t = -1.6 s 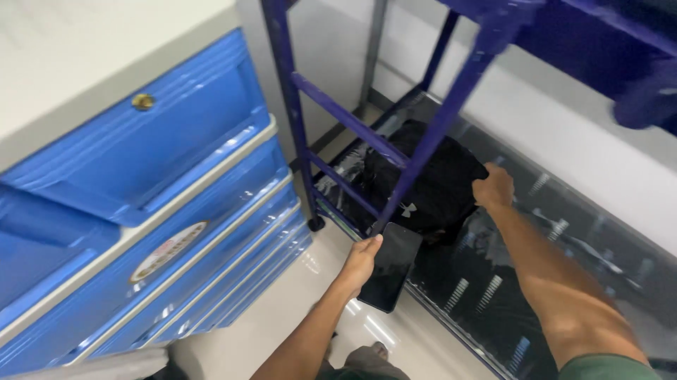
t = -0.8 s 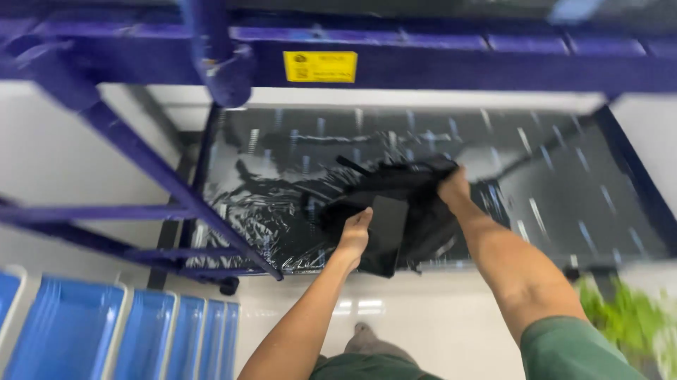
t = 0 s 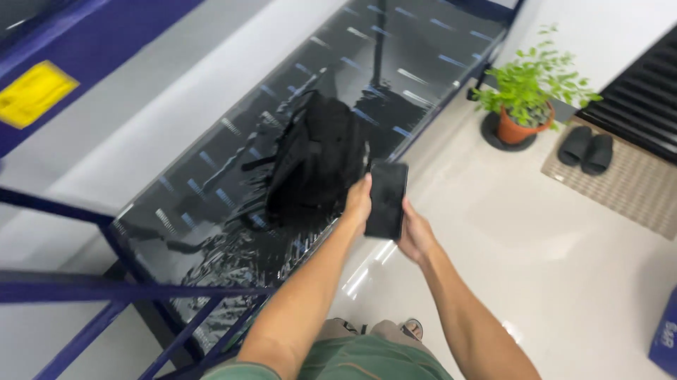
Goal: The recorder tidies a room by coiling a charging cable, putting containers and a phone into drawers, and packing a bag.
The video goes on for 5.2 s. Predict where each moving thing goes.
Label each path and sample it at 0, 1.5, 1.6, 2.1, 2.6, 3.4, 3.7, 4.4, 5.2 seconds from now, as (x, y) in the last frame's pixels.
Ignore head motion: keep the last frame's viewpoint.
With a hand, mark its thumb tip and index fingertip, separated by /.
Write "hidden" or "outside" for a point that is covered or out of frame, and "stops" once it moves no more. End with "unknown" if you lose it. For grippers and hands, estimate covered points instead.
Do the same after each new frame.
black smartphone: (386, 199) (371, 219) (371, 217) (375, 222) (380, 213) (369, 189) (373, 188) (368, 172) hidden
black backpack: (317, 160) (304, 162) (306, 160) (315, 162) (328, 160) (332, 162) (333, 157) (336, 163) (337, 167)
left hand: (368, 175)/(377, 176) (333, 206)/(325, 220) (332, 207)/(328, 217) (343, 204)/(344, 208) (357, 176)/(361, 178) (361, 135)/(359, 134) (350, 161)/(355, 147) (357, 164)/(356, 162) (361, 174)/(358, 171)
right hand: (402, 197)/(379, 195) (392, 218)/(373, 214) (391, 218)/(374, 214) (394, 220)/(376, 215) (394, 211)/(384, 206) (359, 206)/(367, 189) (367, 195)/(371, 188) (360, 176)/(357, 183) (356, 187)/(358, 184)

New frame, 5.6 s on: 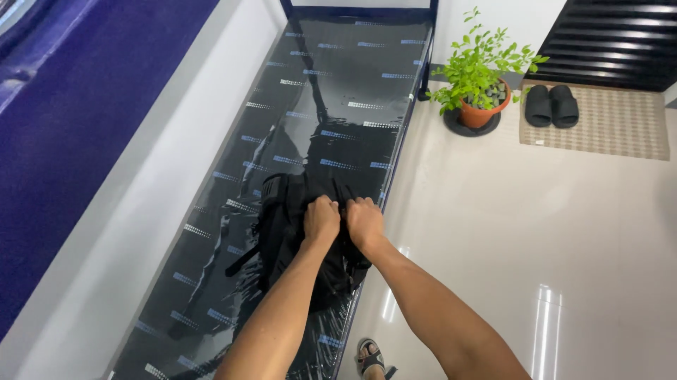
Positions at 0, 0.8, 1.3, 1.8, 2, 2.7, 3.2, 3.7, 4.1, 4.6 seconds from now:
black backpack: (312, 237) (305, 242) (312, 240) (314, 236) (312, 232) (324, 241) (309, 240) (343, 271) (326, 290) (335, 289)
left hand: (337, 200)/(334, 206) (346, 209)/(326, 210) (336, 206)/(322, 204) (360, 264)/(343, 268) (354, 252)/(342, 247) (364, 248)/(358, 255) (315, 241)/(290, 236) (304, 277)/(296, 279) (308, 313)/(274, 317) (365, 297)/(360, 307)
right hand: (348, 210)/(350, 209) (338, 224)/(343, 226) (350, 283)/(352, 296) (355, 279)/(353, 291) (354, 274)/(356, 286) (371, 279)/(373, 280) (346, 232)/(362, 232) (352, 269)/(357, 272) (339, 278)/(331, 252) (345, 275)/(310, 249)

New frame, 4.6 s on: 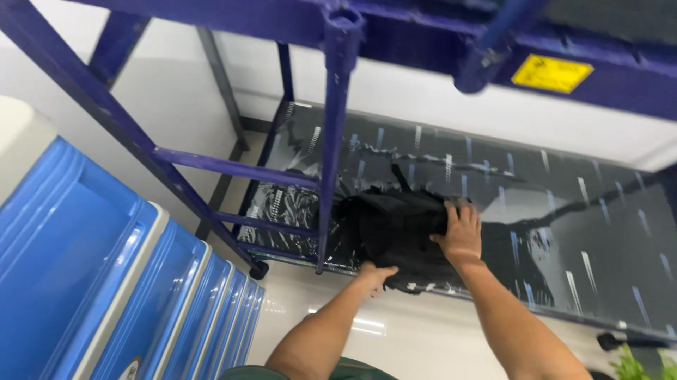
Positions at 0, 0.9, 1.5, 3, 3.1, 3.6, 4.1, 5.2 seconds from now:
black backpack: (404, 236) (376, 220) (359, 202) (318, 201) (319, 193) (301, 182) (302, 165) outside
left hand: (397, 268)/(381, 269) (362, 232)/(352, 220) (344, 206)/(325, 215) (329, 203)/(315, 217) (329, 202)/(314, 215) (317, 182)/(298, 184) (294, 164)/(276, 159) outside
right hand: (432, 237)/(448, 200) (381, 182)/(390, 180) (370, 163)/(373, 165) (318, 168)/(315, 155) (314, 164)/(312, 158) (305, 180)/(317, 154) (331, 151)/(329, 144) outside

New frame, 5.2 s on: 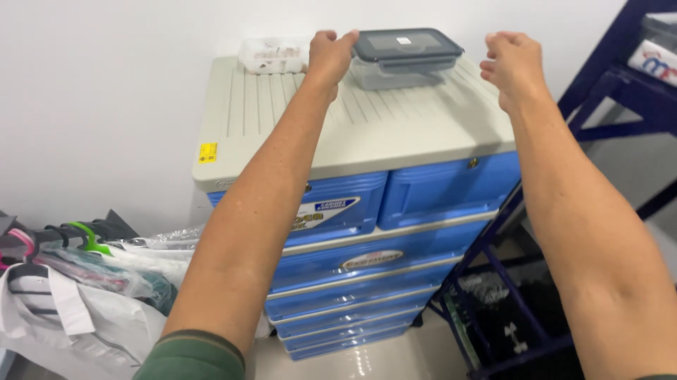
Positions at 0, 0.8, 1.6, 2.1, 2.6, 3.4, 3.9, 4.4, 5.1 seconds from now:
food container with dark gray lid: (405, 57) (400, 19) (410, 150) (373, 178) (296, 194) (233, 198) (311, 210) (322, 211) (321, 219)
wide blue drawer with oval label: (370, 261) (370, 261) (370, 261) (370, 261) (370, 261) (340, 198) (400, 234) (374, 180) (357, 199)
plain wide blue drawer: (360, 294) (360, 294) (360, 294) (360, 294) (360, 294) (360, 294) (360, 294) (360, 294) (362, 206)
left hand: (354, 25)/(334, 26) outside/(342, 5) (369, 156)/(353, 130) (333, 181)/(320, 168) (272, 211)/(258, 211) (204, 228)/(210, 222) (277, 228)/(283, 226) (295, 235)/(292, 232) (296, 236)/(293, 235)
right hand: (489, 35)/(492, 35) outside (467, 156)/(481, 132) (420, 182)/(433, 157) (355, 166)/(338, 162) (348, 202)/(344, 201) (411, 234)/(404, 237) (382, 187)/(372, 194) (390, 208)/(364, 213)

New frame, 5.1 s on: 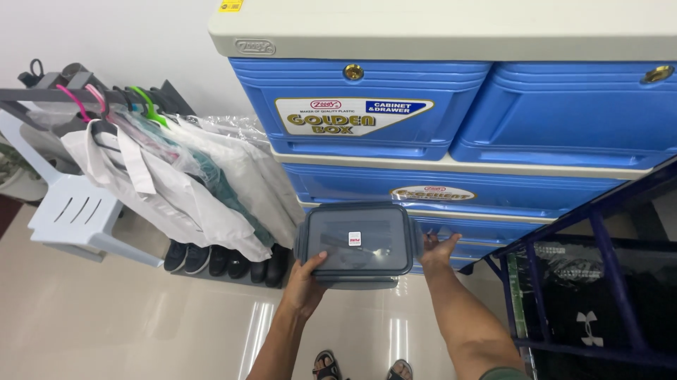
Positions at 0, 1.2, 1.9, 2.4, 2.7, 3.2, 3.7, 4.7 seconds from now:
food container with dark gray lid: (357, 244) (451, 269) (442, 310) (428, 236) stops
clear container with white and brown contents: hidden hidden outside outside outside outside (383, 22) (378, 141)
plain wide blue drawer: (423, 228) (422, 310) (400, 352) (383, 333) outside stops
left hand: (321, 253)/(325, 244) (432, 259)/(425, 253) (424, 317)/(396, 298) (498, 29)/(499, 31) outside outside (366, 18)/(344, 12) (351, 190)/(336, 183)
right hand: (462, 235)/(430, 227) (445, 334)/(440, 332) (421, 346)/(427, 357) (392, 321)/(384, 324) (390, 250)/(384, 266) outside (438, 14)/(452, 24) (442, 140)/(445, 117)

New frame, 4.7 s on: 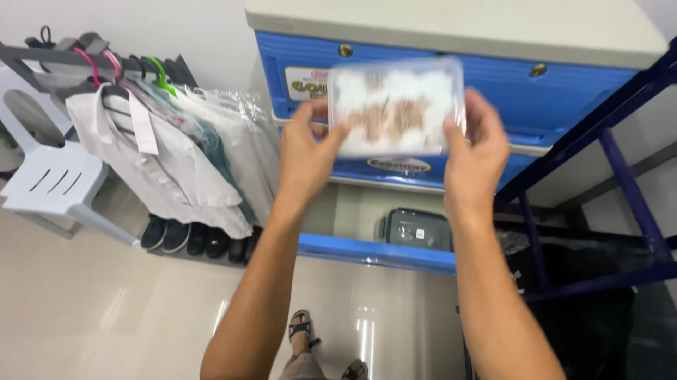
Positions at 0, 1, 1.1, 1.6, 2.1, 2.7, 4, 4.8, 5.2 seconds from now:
clear container with white and brown contents: (395, 108) (300, 124) (302, 119) (331, 101) (331, 101) hidden hidden hidden hidden
plain wide blue drawer: (381, 253) (381, 253) (381, 253) (368, 208) (465, 137) (397, 146) hidden hidden hidden
left hand: (346, 125)/(334, 103) (282, 119)/(275, 118) (290, 119)/(280, 118) (276, 102)/(260, 83) (394, 21)/(393, 0) (329, 73)/(326, 58) outside outside outside
right hand: (447, 119)/(464, 93) (319, 123)/(325, 122) (321, 122)/(326, 119) (389, 168)/(396, 168) (492, 101)/(497, 96) (469, 101)/(442, 95) (251, 331)/(236, 322) outside outside

